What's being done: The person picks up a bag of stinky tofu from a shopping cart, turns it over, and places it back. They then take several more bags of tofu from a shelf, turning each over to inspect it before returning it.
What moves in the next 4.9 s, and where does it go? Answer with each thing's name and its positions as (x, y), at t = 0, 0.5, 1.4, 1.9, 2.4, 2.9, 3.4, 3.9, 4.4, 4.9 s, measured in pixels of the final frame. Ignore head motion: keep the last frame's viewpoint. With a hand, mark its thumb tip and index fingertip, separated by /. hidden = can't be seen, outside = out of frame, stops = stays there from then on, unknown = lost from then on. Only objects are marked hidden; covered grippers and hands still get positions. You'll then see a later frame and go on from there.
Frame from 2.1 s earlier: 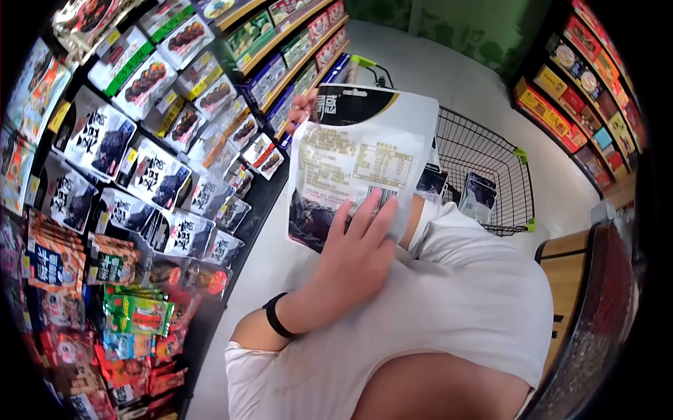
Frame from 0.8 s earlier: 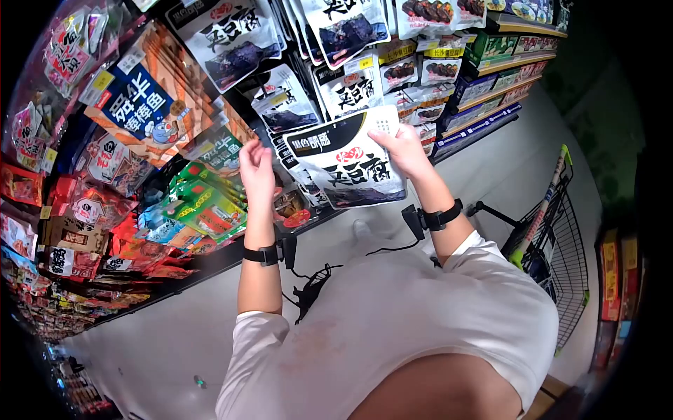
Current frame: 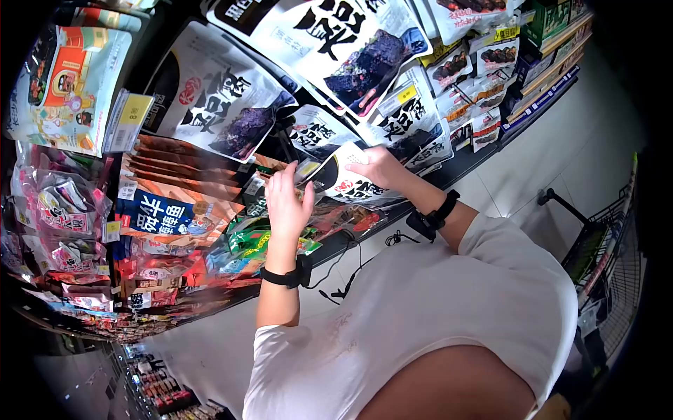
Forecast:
black and white stinky tofu bag: (352, 178) (337, 171) (337, 171) (318, 145) (309, 137) (307, 133) (306, 131) (312, 135) stops
left hand: (309, 181)/(295, 161) (306, 181)/(293, 161) (300, 182)/(283, 168) (317, 185)/(298, 173) (320, 197)/(310, 188) (323, 214)/(316, 203) (329, 230)/(322, 220) (327, 248)/(318, 236) (243, 172)/(215, 166) (249, 151)/(253, 147)
right hand: (349, 168)/(350, 164) (330, 157)/(320, 155) (324, 156)/(333, 159) (307, 127)/(315, 128) (308, 109)/(316, 98) (308, 105)/(316, 97) (309, 112)/(322, 92) (328, 141)/(335, 118) (293, 110)/(295, 84) (299, 92)/(295, 93)

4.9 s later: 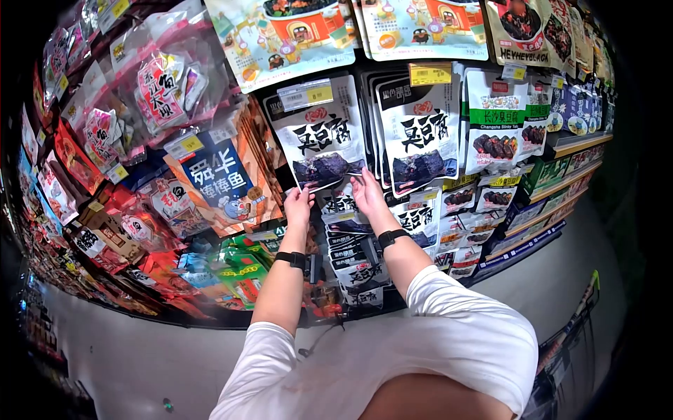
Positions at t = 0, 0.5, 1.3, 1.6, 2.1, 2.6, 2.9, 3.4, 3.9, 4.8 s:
black and white stinky tofu bag: hidden hidden hidden (559, 363) (559, 363) (557, 363) (585, 358) hidden (553, 350) (378, 254)
left hand: (305, 184)/(309, 184) (304, 185)/(308, 185) (421, 293)/(427, 295) (487, 321)/(491, 324) (543, 388)/(543, 386) (545, 377)/(544, 376) (549, 380)/(548, 377) (561, 382)/(574, 348) (530, 376)/(536, 369) (338, 306)/(346, 297)
right hand: (364, 165)/(359, 165) (368, 168)/(360, 168) (426, 297)/(419, 299) (491, 329)/(483, 327) (567, 374)/(563, 374) (557, 389)/(559, 385) unknown

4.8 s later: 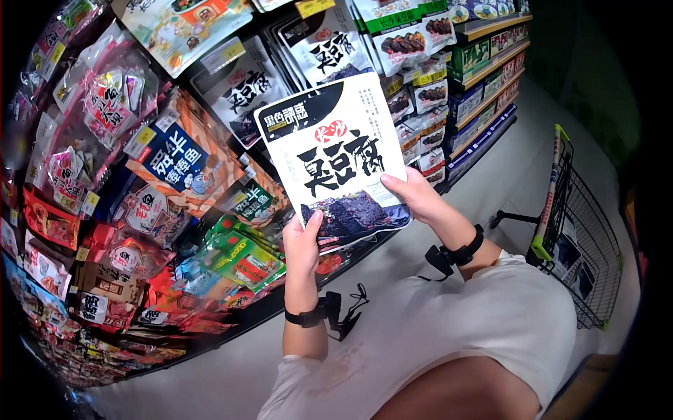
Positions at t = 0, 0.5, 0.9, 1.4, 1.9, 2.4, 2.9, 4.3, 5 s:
black and white stinky tofu bag: (336, 163) (410, 142) (399, 111) (303, 119) (262, 101) (254, 96) (245, 84) (254, 97) (254, 97)
left hand: (318, 209)/(321, 200) (427, 248)/(430, 188) (380, 177)/(380, 133) (220, 66)/(219, 43) (214, 61)/(209, 51) (221, 70)/(195, 65) (268, 110)/(252, 91) (509, 234)/(517, 219) (573, 265)/(575, 254)
right hand: (383, 174)/(371, 169) (376, 149)/(369, 160) (371, 121)/(366, 133) (344, 101)/(339, 100) (294, 85)/(294, 87) (281, 83)/(285, 85) (267, 78)/(272, 83) (500, 233)/(497, 240) (576, 246)/(577, 241)

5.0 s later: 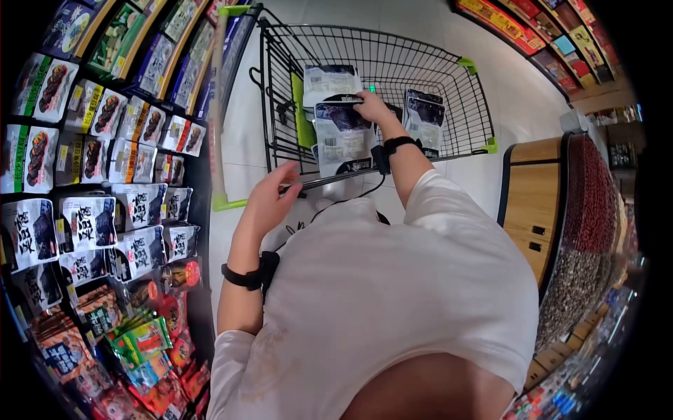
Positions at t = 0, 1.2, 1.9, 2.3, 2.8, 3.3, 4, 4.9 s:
black and white stinky tofu bag: (333, 86) (386, 59) (127, 211) (159, 305) (159, 351) (110, 294) (100, 281) (99, 281)
left hand: (297, 183)/(296, 161) (298, 109)/(306, 100) (73, 295)/(72, 284) (112, 331)/(108, 325) (123, 350)/(112, 340) (100, 341)/(94, 337) (89, 298)/(87, 294) (90, 300)/(88, 296)
right hand: (353, 102)/(354, 93) (461, 115)/(438, 78) (253, 172)/(211, 174) (164, 306)/(144, 293) (144, 340)/(137, 330) (95, 292)/(95, 286) (81, 278)/(84, 276) (77, 280)/(81, 277)

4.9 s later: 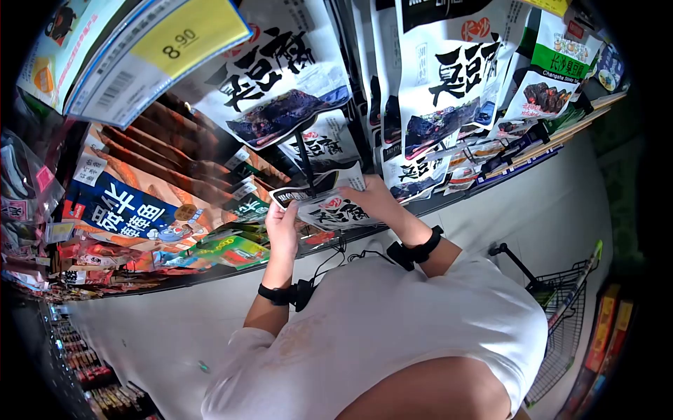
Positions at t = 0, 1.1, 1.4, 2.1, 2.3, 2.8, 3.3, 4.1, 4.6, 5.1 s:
black and white stinky tofu bag: (328, 202) (311, 149) (326, 162) stops
black and white stinky tofu bag: hidden hidden hidden (551, 313) (551, 313) (551, 313) (551, 313) (546, 399) (536, 391) (572, 370)
left hand: (291, 202)/(293, 193) (331, 214)/(323, 198) (348, 266)/(342, 249) (449, 359)/(454, 349) (476, 369)/(478, 362) (525, 382)/(529, 376) (520, 385)/(524, 378) (536, 394)/(546, 383) (523, 406)/(528, 402) outside/(557, 418)
right hand: (339, 189)/(340, 186) (337, 160)/(356, 133) (347, 233)/(346, 227) (445, 352)/(439, 348) (474, 361)/(467, 359) (541, 365)/(537, 364) (544, 339)/(546, 333) (567, 407)/(566, 408) (568, 397)/(571, 394) (545, 393)/(563, 357)

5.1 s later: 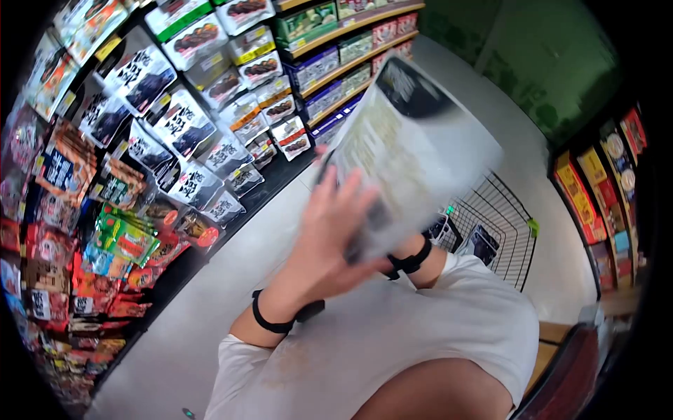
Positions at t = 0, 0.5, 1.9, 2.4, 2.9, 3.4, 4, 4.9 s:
black and white stinky tofu bag: (405, 157) (266, 165) (98, 128) (94, 120) (93, 115) (95, 113) (90, 117) (98, 106)
left hand: (381, 258)/(375, 191) (265, 250)/(246, 196) (89, 148)/(91, 145) (86, 142)/(87, 140) (85, 137)/(86, 135) unknown
right hand: (330, 188)/(335, 144) (228, 184)/(221, 187) (116, 128)/(111, 113) (114, 119)/(108, 104) (113, 116)/(108, 100) (114, 119)/(110, 104) (112, 116)/(107, 101) (111, 125)/(110, 114)

